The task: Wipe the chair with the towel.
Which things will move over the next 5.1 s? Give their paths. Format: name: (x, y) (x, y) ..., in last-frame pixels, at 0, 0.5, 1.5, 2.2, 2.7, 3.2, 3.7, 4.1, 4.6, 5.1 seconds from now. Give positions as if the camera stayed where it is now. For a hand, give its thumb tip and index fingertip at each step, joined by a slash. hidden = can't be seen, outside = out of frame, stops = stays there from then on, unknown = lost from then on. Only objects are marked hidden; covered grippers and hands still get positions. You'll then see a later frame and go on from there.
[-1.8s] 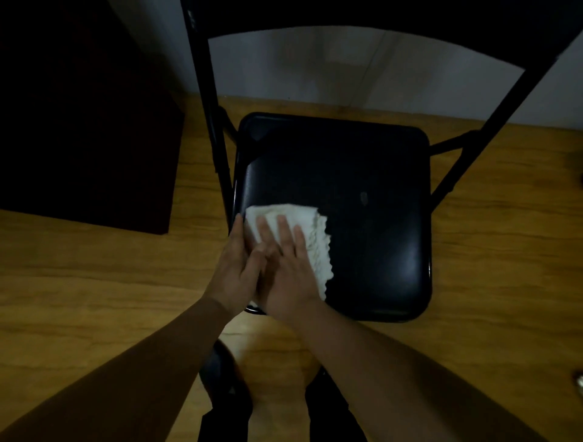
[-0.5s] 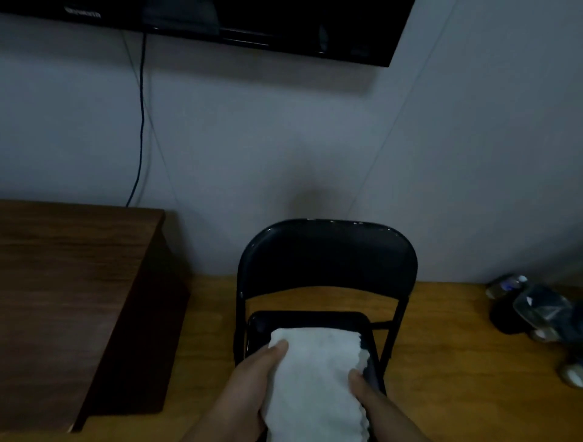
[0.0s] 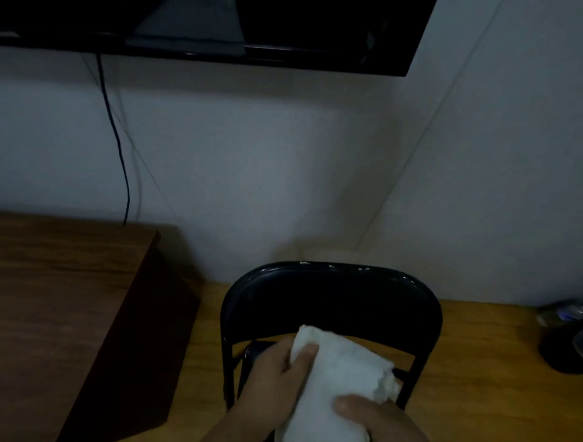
white towel: (334, 383) (300, 257) (365, 276) (318, 273) (397, 276) (361, 274) (259, 278) (401, 272) (359, 325) (471, 345)
left hand: (312, 338)/(319, 339) (292, 290)/(265, 262) (287, 288)/(273, 271) (279, 289)/(268, 272) (283, 293)/(270, 268) (246, 309)/(229, 263) (201, 342)/(198, 287) (244, 317)/(240, 267) (342, 306)/(339, 295) (430, 384)/(443, 341)

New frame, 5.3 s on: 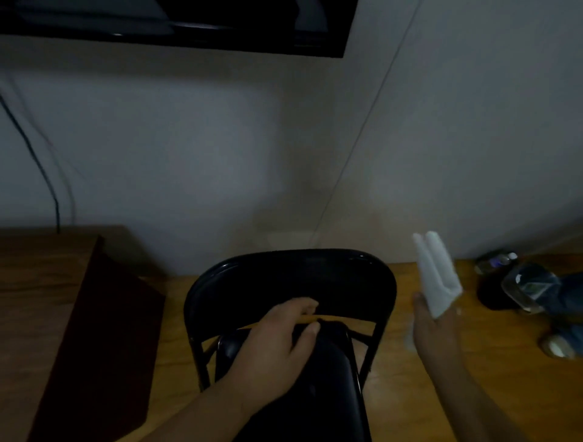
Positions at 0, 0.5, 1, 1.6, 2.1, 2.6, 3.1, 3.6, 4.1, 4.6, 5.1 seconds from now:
white towel: (437, 275) (267, 257) (195, 304) (384, 260) (391, 290) (212, 297) (388, 291) (294, 248) (196, 329) (272, 251) (379, 305)
left hand: (318, 324)/(322, 299) (213, 347)/(221, 322) (166, 367)/(168, 343) (217, 268)/(209, 245) (198, 263)/(219, 269) (170, 252)/(203, 260) (172, 257)/(203, 267) (140, 267)/(176, 263) (122, 300)/(149, 288) (168, 266)/(185, 254) (215, 258)/(226, 254)
right hand: (415, 292)/(429, 290) (223, 278)/(244, 242) (202, 345)/(166, 322) (361, 281)/(393, 253) (361, 281)/(399, 296) (197, 337)/(184, 303) (355, 295)/(399, 293) (255, 260)/(282, 229) (206, 357)/(177, 337) (259, 284)/(264, 248) (348, 319)/(385, 307)

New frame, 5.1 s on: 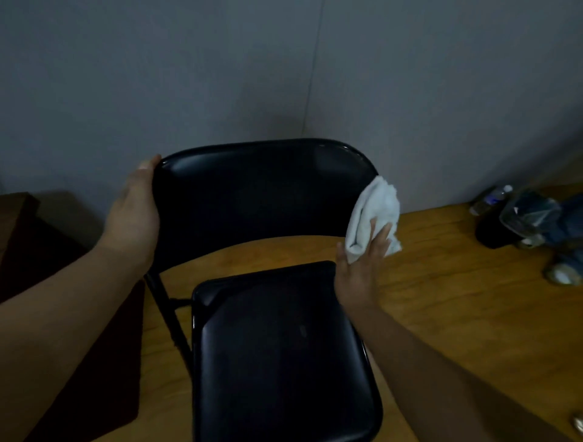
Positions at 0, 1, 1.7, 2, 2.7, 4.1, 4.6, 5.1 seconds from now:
white towel: (373, 217) (391, 186) (309, 135) (257, 153) (367, 175) (178, 350) (333, 301) (217, 375)
left hand: (149, 156)/(168, 161) (137, 158)/(165, 156) (134, 157)/(157, 152) (133, 158)/(161, 151) (142, 167)/(161, 158) (41, 309)/(79, 292) (87, 322)/(121, 302) (88, 370)/(102, 353)
right hand: (340, 243)/(381, 216) (377, 187)/(382, 193) (289, 137)/(312, 136) (247, 205)/(242, 153) (324, 209)/(355, 172) (179, 393)/(159, 360) (306, 317)/(322, 298) (205, 387)/(212, 372)

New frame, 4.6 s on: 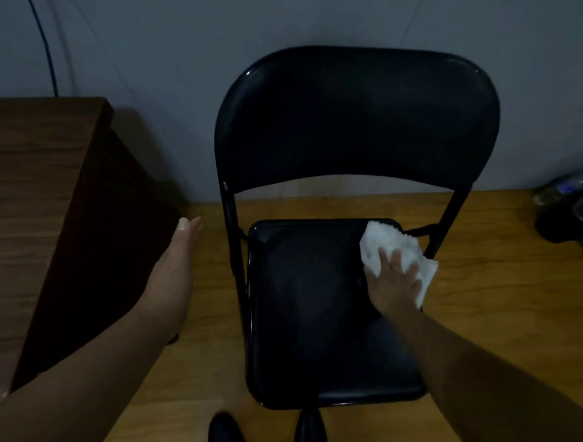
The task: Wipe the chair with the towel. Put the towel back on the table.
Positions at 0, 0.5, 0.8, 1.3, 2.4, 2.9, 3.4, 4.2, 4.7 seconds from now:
white towel: (397, 258) (282, 305) (295, 318) hidden hidden hidden hidden outside outside
left hand: (185, 217)/(203, 213) (178, 268)/(184, 259) (175, 352)/(176, 312) unknown
right hand: (368, 269)/(382, 254) (272, 312)/(274, 302) (334, 282)/(301, 285) unknown

